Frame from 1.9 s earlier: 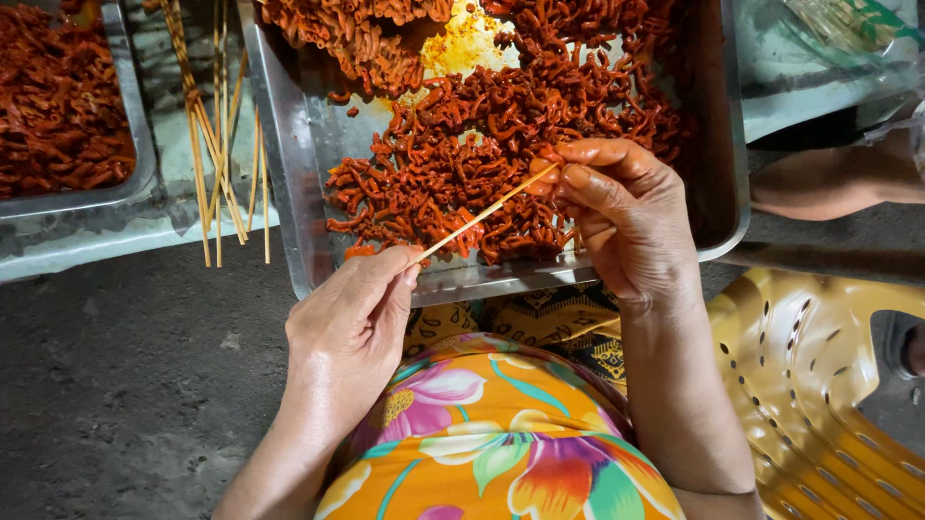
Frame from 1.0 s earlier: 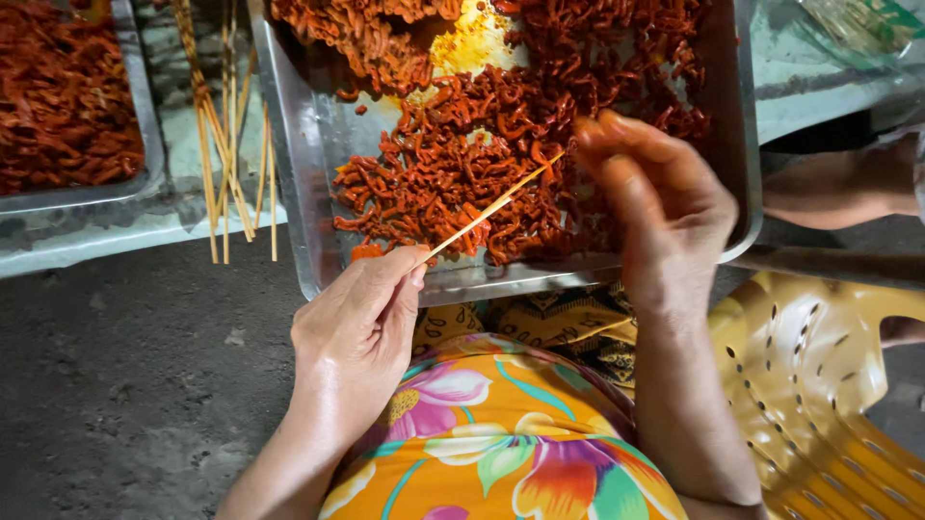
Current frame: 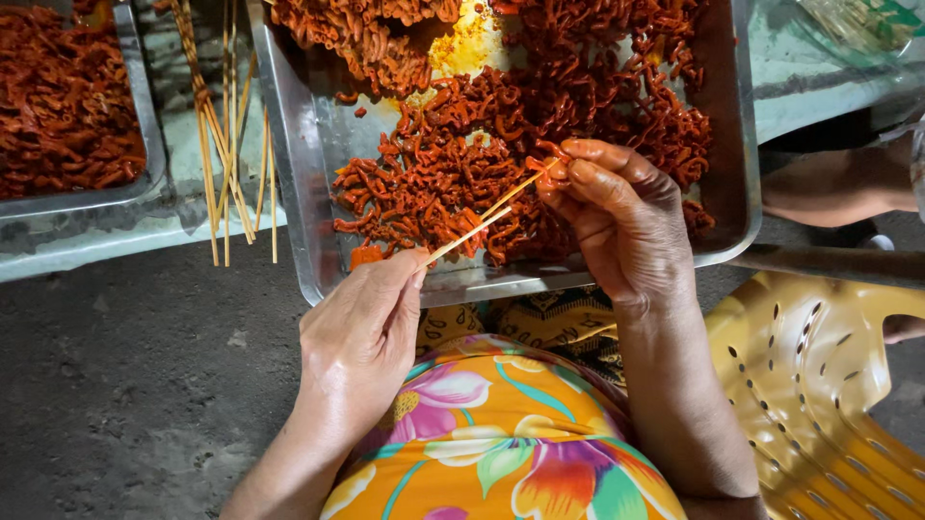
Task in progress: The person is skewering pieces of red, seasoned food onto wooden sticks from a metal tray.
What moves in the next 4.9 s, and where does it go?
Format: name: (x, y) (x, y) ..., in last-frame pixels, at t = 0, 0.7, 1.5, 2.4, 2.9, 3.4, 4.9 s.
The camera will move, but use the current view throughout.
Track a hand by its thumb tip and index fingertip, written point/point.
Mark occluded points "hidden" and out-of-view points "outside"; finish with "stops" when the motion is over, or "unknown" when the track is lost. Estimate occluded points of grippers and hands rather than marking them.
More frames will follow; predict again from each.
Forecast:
pair of wooden skewers with red food: (480, 225) (479, 232) (486, 226) (498, 221) (503, 207) (437, 191) (459, 209)
red seasoned food piece: (548, 168) (552, 176) (546, 175) (492, 201) hidden hidden hidden
left hand: (419, 269)/(417, 256) (417, 270)/(414, 254) (428, 258)/(425, 242) (435, 255)/(435, 235) (449, 247)/(447, 229) (398, 240)/(393, 219) (411, 252)/(407, 236)
right hand: (589, 172)/(583, 148) (593, 180)/(588, 163) (575, 183)/(577, 171) (530, 210)/(512, 198) (697, 164)/(646, 140) (684, 196)/(692, 169) (578, 152)/(583, 134)

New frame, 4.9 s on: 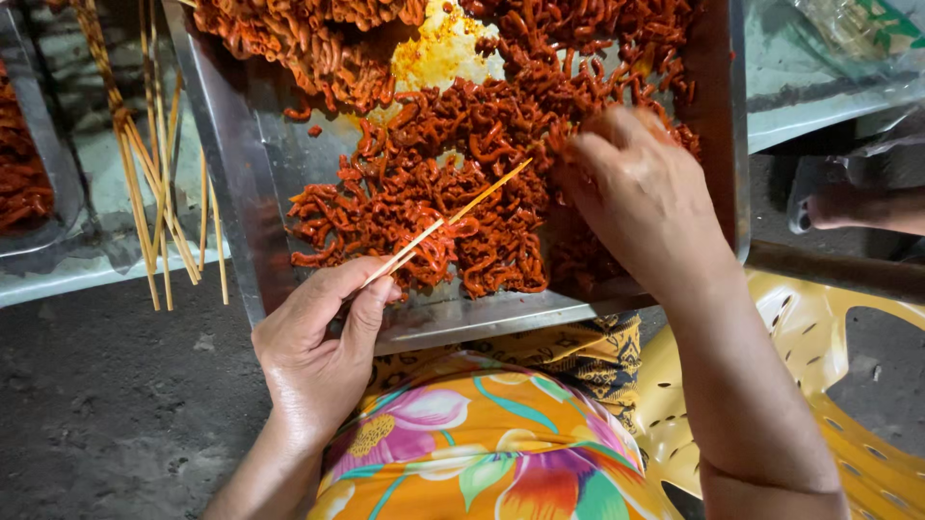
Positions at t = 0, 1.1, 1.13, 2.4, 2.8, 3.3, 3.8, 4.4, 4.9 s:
pair of wooden skewers with red food: (434, 231) (430, 224) (430, 224) (411, 218) (415, 217) (426, 225) (432, 228) (458, 273) (451, 272)
red seasoned food piece: hidden hidden hidden hidden hidden hidden (544, 225) (544, 199) (537, 205)
left hand: (382, 277)/(377, 261) (380, 273)/(376, 254) (380, 272)/(376, 253) (370, 264)/(365, 245) (373, 264)/(370, 246) (371, 277)/(373, 256) (381, 279)/(380, 258) (410, 307)/(407, 289) (405, 299)/(398, 282)
right hand: (560, 168)/(565, 150) (548, 259)/(547, 232) (545, 258)/(545, 232) (604, 171)/(611, 154) (534, 230)/(551, 213) (531, 241)/(540, 209) (554, 225)/(555, 203) (592, 187)/(586, 172) (579, 195)/(577, 179)

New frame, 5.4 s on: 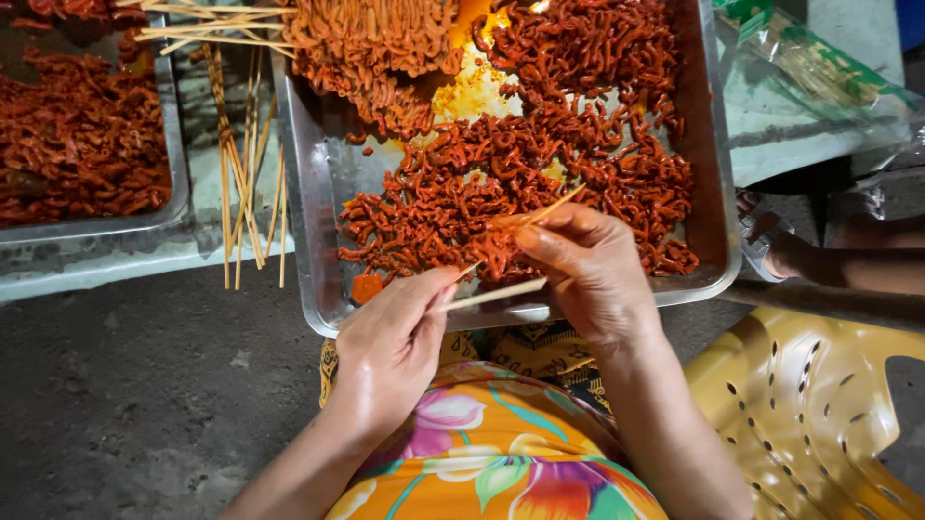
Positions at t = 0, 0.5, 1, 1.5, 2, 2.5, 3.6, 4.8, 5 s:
pair of wooden skewers with red food: (494, 263) (473, 232) (429, 216) (431, 211) (439, 221) (448, 228) (440, 239) (446, 239) (452, 240)
left hand: (445, 293)/(444, 276) (419, 272)/(425, 257) (395, 263)/(394, 249) (392, 260)/(394, 245) (394, 266)/(397, 250) (403, 271)/(406, 252) (405, 278)/(403, 261) (409, 277)/(411, 256) (413, 275)/(411, 258)
right hand: (535, 233)/(536, 222) (668, 204)/(663, 192) (553, 238)/(564, 222) (552, 263)/(551, 233) (511, 271)/(509, 255) (512, 267)/(514, 247) (598, 64)/outside (563, 262)/(566, 236) (563, 257)/(563, 234)

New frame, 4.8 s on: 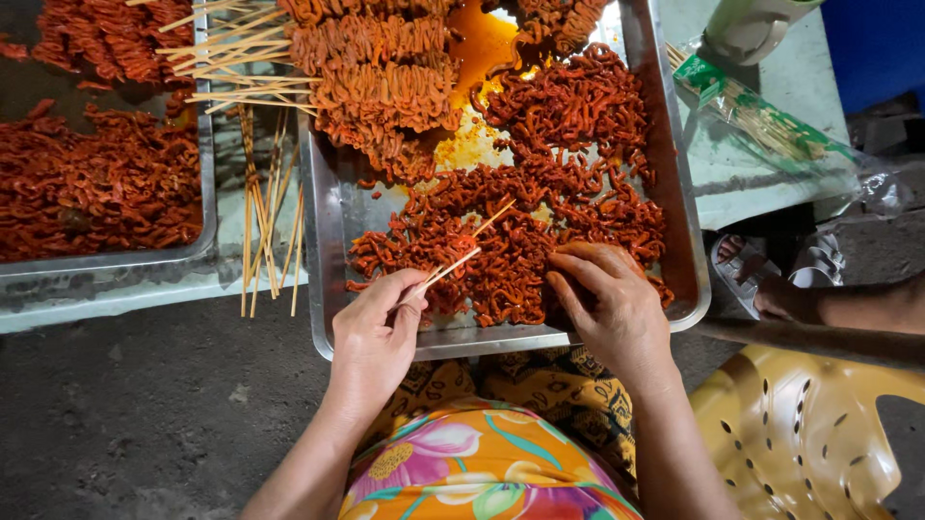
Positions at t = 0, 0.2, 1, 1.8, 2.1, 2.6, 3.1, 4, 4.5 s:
pair of wooden skewers with red food: (451, 257) (457, 258) (475, 262) (209, 249) (376, 245) (462, 249) (419, 238) (428, 244) (429, 248)
left hand: (417, 291)/(420, 272) (422, 288)/(421, 273) (434, 295)/(433, 280) (221, 290)/(222, 280) (348, 284)/(351, 276) (427, 286)/(429, 276) (401, 276)/(397, 266) (405, 284)/(405, 270) (405, 289)/(404, 277)
right hand: (555, 278)/(557, 256) (554, 274)/(555, 254) (567, 278)/(572, 259) (562, 265)/(563, 253) (547, 292)/(541, 274) (574, 301)/(568, 274) (544, 409)/(527, 369) (530, 281)/(533, 223) (553, 201)/(522, 163)

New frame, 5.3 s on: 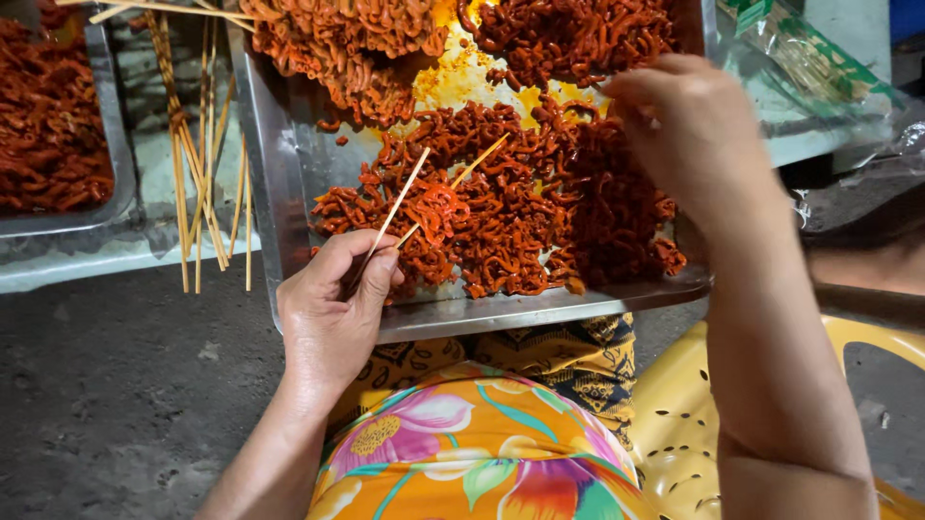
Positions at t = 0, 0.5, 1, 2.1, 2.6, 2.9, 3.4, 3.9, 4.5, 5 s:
pair of wooden skewers with red food: (422, 208) (424, 203) (423, 203) (423, 203) (465, 221) (487, 229) (483, 229) (483, 235) (448, 205) (430, 200)
red seasoned food piece: hidden (596, 119) (597, 182) (568, 156) (559, 186) (559, 186) (560, 186) (556, 198) hidden hidden
left hand: (392, 253)/(389, 239) (392, 254)/(388, 237) (389, 250)/(386, 235) (390, 249)/(387, 232) (420, 264)/(418, 242) (441, 270)/(440, 248) (437, 266)/(436, 245) (438, 267)/(438, 253) (406, 257)/(405, 240) (393, 249)/(387, 234)
right hand: (615, 114)/(616, 101) (565, 115)/(575, 107) (614, 201)/(599, 177) (581, 154)/(577, 145) (578, 194)/(575, 172) (587, 191)/(581, 169) (586, 193)/(585, 174) (587, 197)/(586, 183) (594, 198)/(590, 176) (576, 173)/(558, 123)

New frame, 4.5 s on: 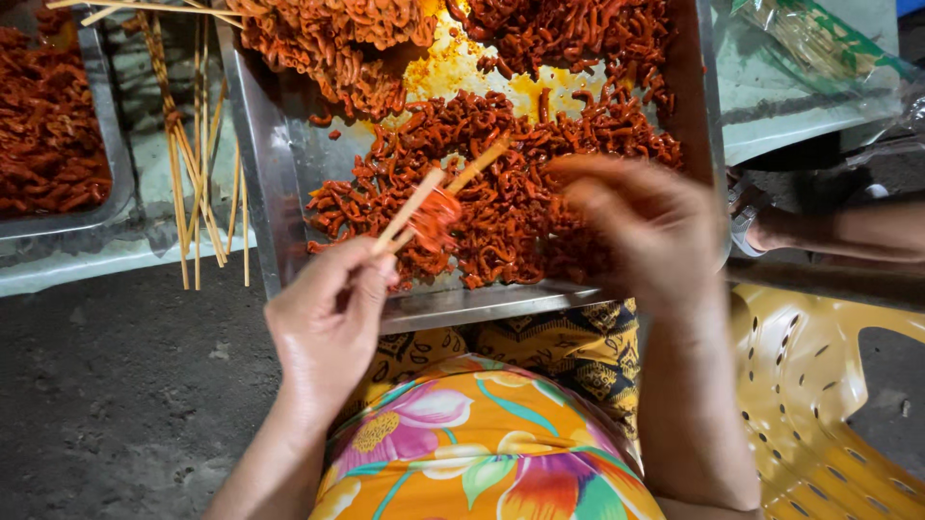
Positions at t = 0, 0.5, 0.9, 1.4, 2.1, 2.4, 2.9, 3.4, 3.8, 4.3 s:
pair of wooden skewers with red food: (426, 205) (407, 200) (397, 199) (393, 197) (408, 195) (447, 225) (451, 228) (449, 238) (468, 237) (442, 206)
red seasoned food piece: hidden hidden hidden hidden (487, 202) (520, 184) (527, 180) (525, 187) (480, 206) hidden
left hand: (385, 261)/(384, 243) (372, 252)/(366, 238) (365, 249)/(358, 234) (364, 248)/(354, 231) (374, 249)/(366, 228) (399, 258)/(395, 244) (405, 262)/(399, 245) (401, 265)/(397, 251) (418, 269)/(413, 255) (385, 255)/(379, 240)
right hand: (577, 192)/(573, 169) (562, 165)/(539, 114) (548, 165)/(548, 129) (611, 228)/(607, 213) (498, 204)/(502, 182) (552, 181)/(538, 163) (565, 170)/(548, 160) (554, 183)/(549, 163) (503, 215)/(495, 191) (663, 195)/(669, 174)

